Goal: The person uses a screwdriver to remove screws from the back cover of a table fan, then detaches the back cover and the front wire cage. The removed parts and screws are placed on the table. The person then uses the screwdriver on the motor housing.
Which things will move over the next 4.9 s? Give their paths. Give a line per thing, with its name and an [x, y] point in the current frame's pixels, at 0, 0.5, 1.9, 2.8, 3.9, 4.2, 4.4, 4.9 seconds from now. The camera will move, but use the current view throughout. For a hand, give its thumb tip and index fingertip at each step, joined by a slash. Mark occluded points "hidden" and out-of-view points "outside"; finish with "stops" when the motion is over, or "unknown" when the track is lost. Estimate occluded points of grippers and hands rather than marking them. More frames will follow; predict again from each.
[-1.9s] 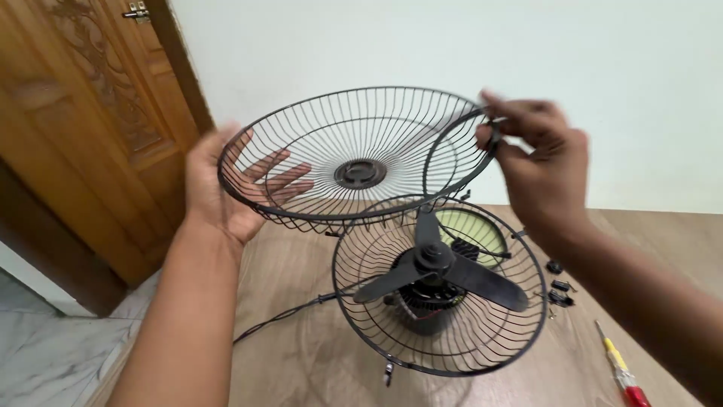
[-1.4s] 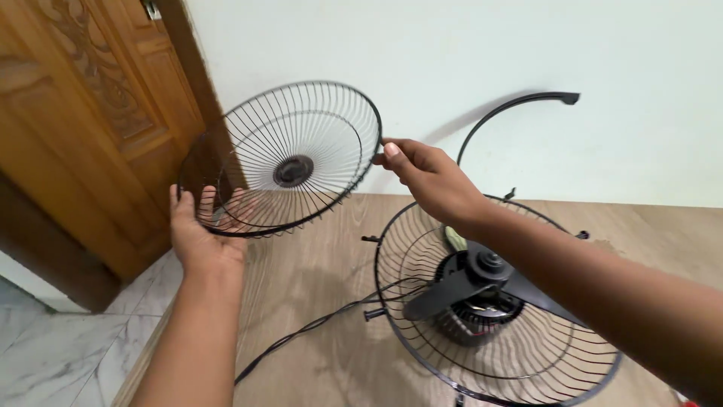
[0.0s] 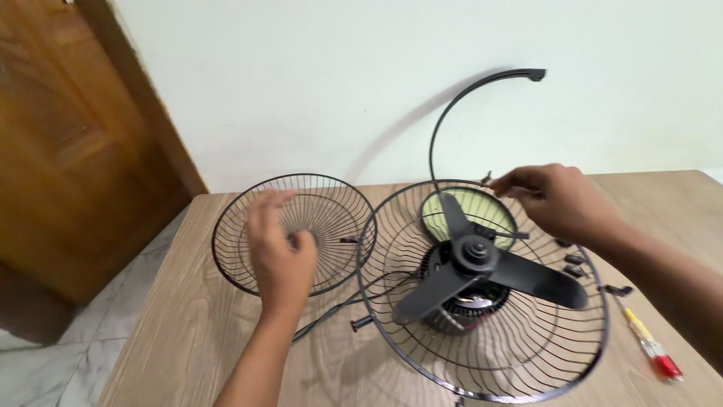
black fan head with motor and rear cage: [474, 285] [484, 286] [480, 313] [471, 315] [527, 327] [544, 331] [547, 336] [538, 325]
red and yellow screwdriver: [648, 340] [648, 340] [648, 340] [648, 340] [659, 326] [638, 222] [696, 224] outside
left hand: [293, 237]/[284, 197] [393, 304]/[393, 271] [392, 287]/[383, 321] [391, 305]/[369, 334] [545, 318]/[488, 256] [524, 276]/[491, 228] [521, 267]/[511, 244] [555, 309]/[511, 268]
right hand: [513, 199]/[501, 192] [586, 278]/[555, 257] [548, 260]/[540, 270] [524, 280]/[521, 277] [609, 305]/[615, 305] [594, 206]/[582, 209] [592, 192]/[584, 172] [595, 245]/[615, 198]

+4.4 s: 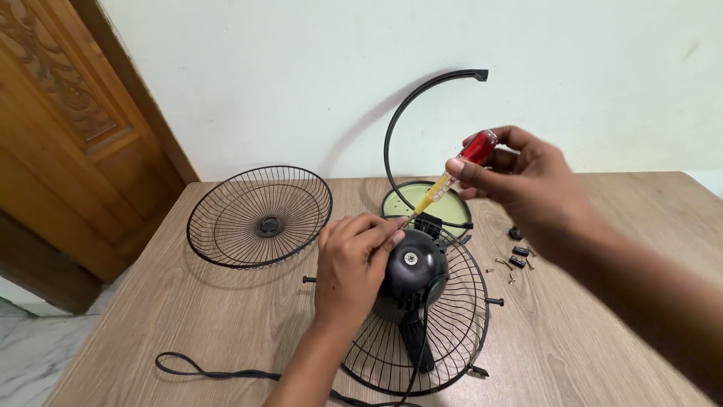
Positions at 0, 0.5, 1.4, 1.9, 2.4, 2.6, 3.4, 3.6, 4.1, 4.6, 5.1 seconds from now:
red and yellow screwdriver: [445, 183] [440, 209] [427, 213] [406, 215] [417, 215] [415, 209] [415, 214] [412, 213] [414, 221] [427, 208] [412, 224]
left hand: [403, 237]/[402, 217] [431, 275]/[406, 240] [424, 269]/[409, 246] stops
right hand: [455, 169]/[465, 153] [450, 215]/[468, 173] [442, 221]/[448, 176] [420, 221]/[419, 174] [431, 203]/[440, 178] [443, 192]/[441, 166] [435, 191]/[438, 174] [436, 189]/[436, 168] [430, 196]/[437, 176] [442, 197]/[457, 157] [434, 214]/[430, 180]

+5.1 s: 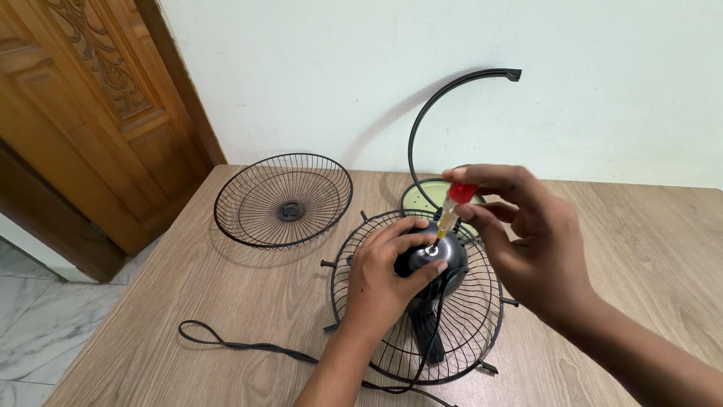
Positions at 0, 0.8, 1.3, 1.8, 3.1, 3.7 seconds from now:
red and yellow screwdriver: [450, 214] [456, 208] [458, 205] [467, 214] [464, 214] [470, 215]
right hand: [462, 211]/[461, 177] [465, 203]/[471, 175] [468, 197]/[479, 173] [478, 214]/[507, 177] [482, 217]/[490, 191] [479, 202]/[498, 180]

